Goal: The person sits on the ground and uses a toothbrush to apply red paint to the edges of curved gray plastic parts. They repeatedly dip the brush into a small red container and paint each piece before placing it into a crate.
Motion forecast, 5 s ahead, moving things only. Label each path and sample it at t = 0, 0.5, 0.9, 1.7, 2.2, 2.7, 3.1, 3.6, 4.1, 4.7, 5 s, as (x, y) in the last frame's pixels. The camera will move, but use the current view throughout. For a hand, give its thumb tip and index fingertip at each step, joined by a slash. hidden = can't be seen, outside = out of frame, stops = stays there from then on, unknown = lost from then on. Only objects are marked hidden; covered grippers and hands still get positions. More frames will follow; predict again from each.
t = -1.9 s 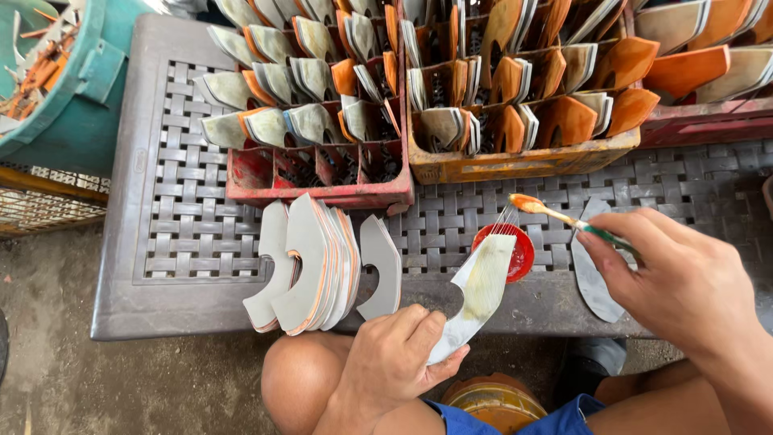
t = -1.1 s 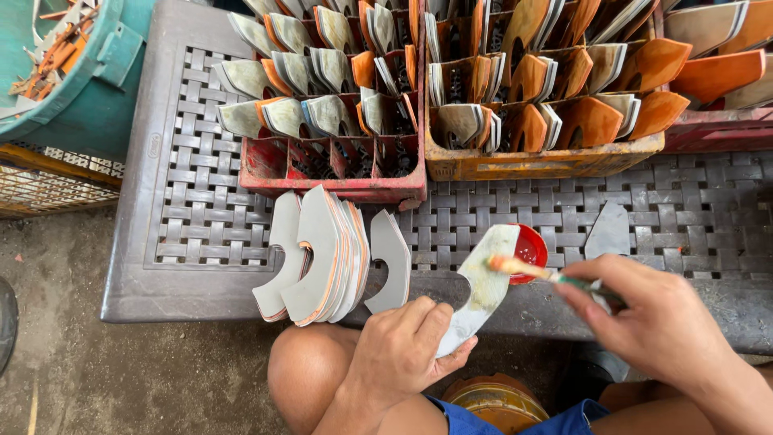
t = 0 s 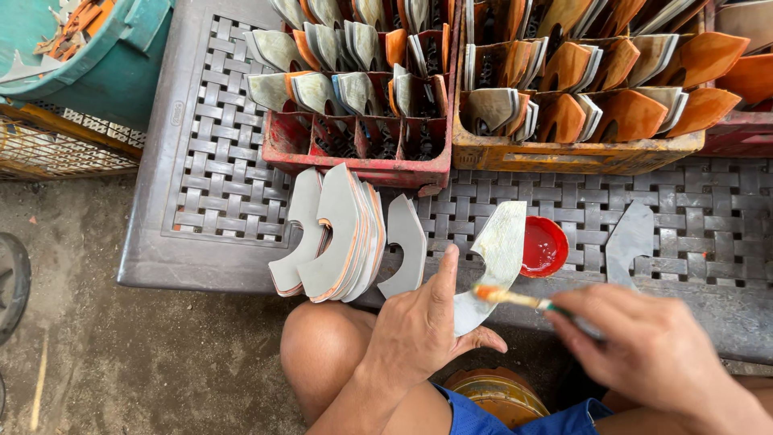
green and white toothbrush with orange-stained head: (541, 303) (543, 305) (628, 266) (571, 298) (551, 255) (559, 291) (563, 307) (584, 282) (574, 277) (582, 268) (591, 265)
thin bunch of curved pale gray pieces: (499, 266) (499, 267) (502, 274) (516, 303) (455, 281) (452, 283) (517, 331) (512, 334) (504, 336) (516, 291) (517, 292)
left hand: (505, 352)/(445, 249) (504, 363)/(448, 250) (505, 370)/(449, 251) (560, 372)/(532, 297) (485, 312)/(469, 277) (482, 310)/(471, 279) (513, 372)/(540, 340) (515, 383)/(536, 344) (521, 377)/(524, 335) (486, 330)/(489, 291) (483, 331)/(491, 294)
right hand: (561, 322)/(564, 303) (545, 328)/(549, 307) (582, 311)/(589, 276) (525, 356)/(537, 315) (590, 282)/(569, 262) (575, 306)/(570, 287) (578, 326)/(560, 300) (588, 303)/(578, 273) (577, 299)/(572, 271) (607, 296)/(598, 271) (615, 287)/(614, 267)

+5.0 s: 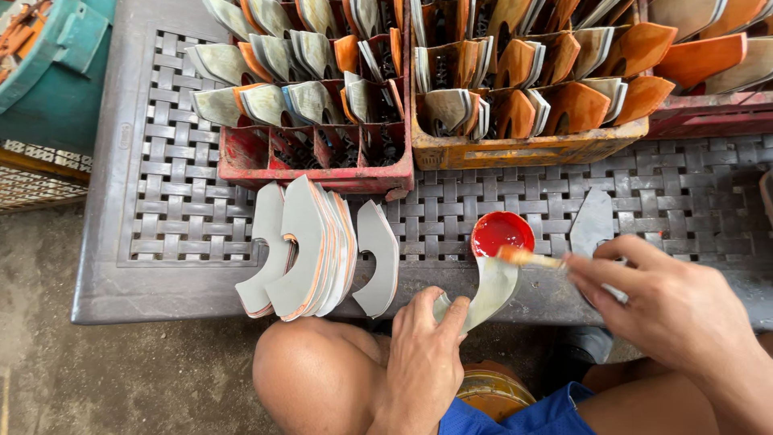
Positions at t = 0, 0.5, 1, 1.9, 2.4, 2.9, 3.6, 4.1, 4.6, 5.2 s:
green and white toothbrush with orange-stained head: (556, 262) (555, 268) (550, 294) (513, 312) (530, 281) (541, 267) (443, 432) (332, 398) (172, 186) (194, 177)
thin bunch of curved pale gray pieces: (488, 295) (497, 309) (485, 301) (478, 288) (470, 287) (484, 293) (429, 320) (292, 254) (142, 170) (182, 162)
left hand: (459, 338)/(463, 300) (449, 342)/(469, 308) (457, 337)/(461, 298) (458, 337)/(444, 291) (458, 334)/(442, 290) (460, 342)/(454, 300) (424, 314)/(445, 317) (256, 281)/(336, 274) (415, 378)/(421, 349) (417, 363)/(427, 352)
right hand: (579, 282)/(576, 262) (578, 290)/(574, 268) (568, 312)/(567, 295) (533, 331)/(529, 310) (532, 299)/(534, 280) (554, 290)/(554, 262) (485, 415)/(433, 374) (364, 327)/(289, 301) (200, 187)/(126, 159) (208, 183)/(165, 144)

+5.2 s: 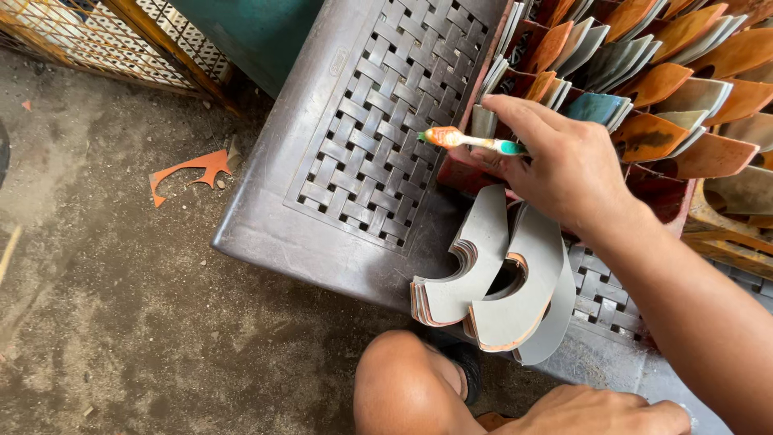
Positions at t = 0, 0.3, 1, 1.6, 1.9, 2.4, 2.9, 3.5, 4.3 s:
green and white toothbrush with orange-stained head: (486, 143) (495, 134) (550, 153) (544, 121) (500, 155) (491, 152) (534, 183) (492, 141) (753, 193)
thin bunch of curved pale gray pieces: (483, 122) (500, 118) (535, 132) (529, 120) (526, 130) (527, 132) stops
left hand: outside/(652, 434) outside outside outside outside outside outside/(626, 434) stops
right hand: (489, 155)/(488, 96) (493, 168)/(516, 56) (546, 165)/(566, 114) (545, 129)/(554, 84) (536, 160)/(538, 106) (545, 157)/(546, 124) (546, 185)/(570, 116) (495, 162)/(509, 112) (668, 209)/(700, 174)

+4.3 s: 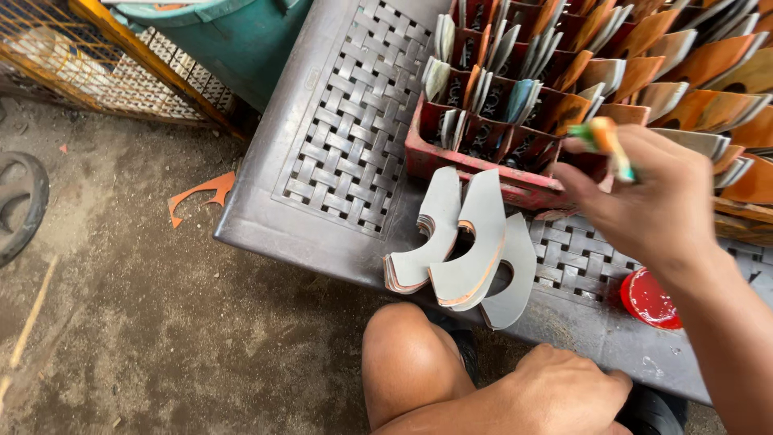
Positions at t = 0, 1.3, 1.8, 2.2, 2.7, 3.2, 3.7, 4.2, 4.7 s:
green and white toothbrush with orange-stained head: (614, 147) (471, 111) (574, 176) outside outside (691, 309) (698, 313) (757, 336) (728, 353)
thin bunch of curved pale gray pieces: (453, 129) (468, 122) (469, 133) stops
single curved blue-gray piece: hidden hidden hidden (750, 335) (682, 357) (597, 298) (606, 298) (560, 267) (566, 321)
left hand: outside/(593, 392) (635, 431)/(609, 386) outside/(618, 388) outside/(618, 415) (720, 398)/(720, 413) (613, 324)/(570, 306) (617, 336)/(575, 306) (578, 309)/(576, 294) (582, 377)/(581, 358)
right hand: (558, 170)/(575, 139) (454, 136)/(466, 111) (538, 169)/(553, 138) (748, 386)/outside outside/(746, 434) (703, 336)/(729, 328) (701, 338)/(721, 331) (767, 363)/outside (737, 379)/(752, 366)

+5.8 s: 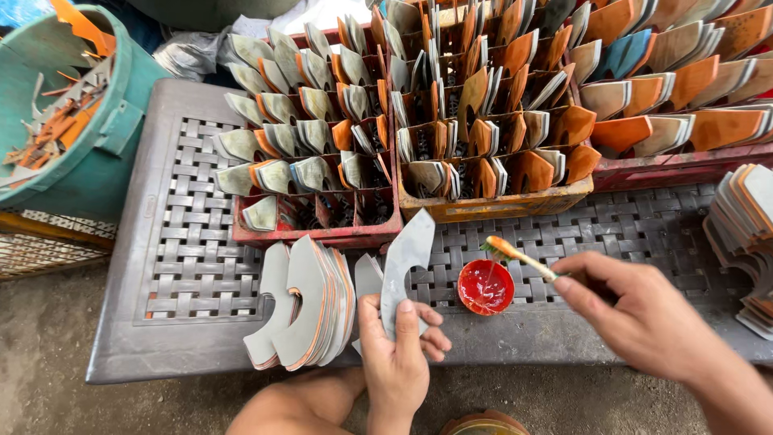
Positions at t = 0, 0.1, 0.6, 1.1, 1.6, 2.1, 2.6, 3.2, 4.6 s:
green and white toothbrush with orange-stained head: (546, 271) (535, 273) (526, 318) (546, 297) (504, 304) (574, 235) (536, 292) (498, 344) (529, 264)
single curved blue-gray piece: (400, 266) (421, 259) (406, 264) (453, 280) (462, 282) (465, 281) (458, 282) (463, 294) (442, 295)
left hand: (403, 305)/(404, 310) (419, 300)/(424, 301) (406, 303)/(411, 304) (447, 319)/(452, 320) (457, 328)/(461, 329) (455, 330)/(457, 333) (449, 326)/(453, 330) (400, 370)/(452, 335) (407, 341)/(435, 335)
right hand: (565, 285)/(558, 272) (547, 293)/(546, 277) (537, 325)/(539, 319) (559, 322)/(557, 298) (513, 313)/(517, 292) (570, 258)/(578, 242) (555, 318)/(548, 291) (520, 361)/(504, 341) (526, 286)/(539, 271)

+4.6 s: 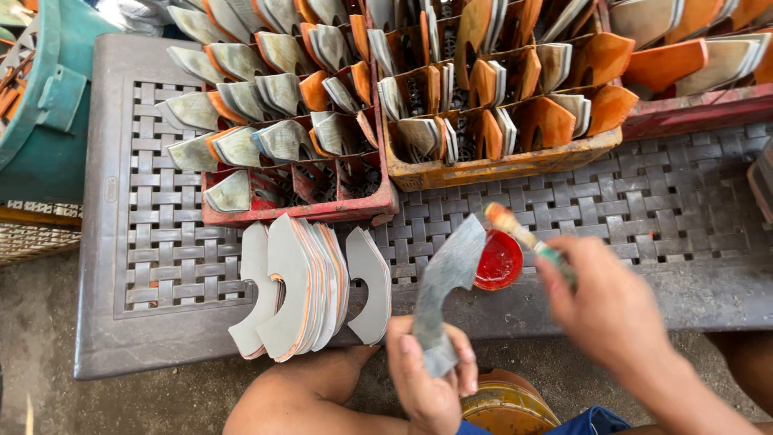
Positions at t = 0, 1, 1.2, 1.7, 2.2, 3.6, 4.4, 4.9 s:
green and white toothbrush with orange-stained head: (539, 247) (579, 268) (542, 267) (525, 273) (527, 301) (584, 230) (503, 313) (534, 280)
single curved blue-gray piece: (440, 284) (392, 279) (343, 266) (368, 276) (375, 253) (483, 301) (475, 291) (458, 283)
left hand: (400, 339)/(432, 329) (398, 336)/(366, 298) (354, 330)/(333, 306) (371, 337)/(345, 307) (390, 319)/(354, 283) (467, 365)/(439, 333) (466, 353)/(438, 323) (477, 383)/(404, 290)
right hand: (535, 272)/(551, 254) (597, 295)/(598, 245) (566, 290)/(566, 268) (542, 293)/(551, 278) (546, 321)/(541, 305) (596, 258)/(599, 237) (538, 317)/(535, 290) (549, 324)/(543, 304)

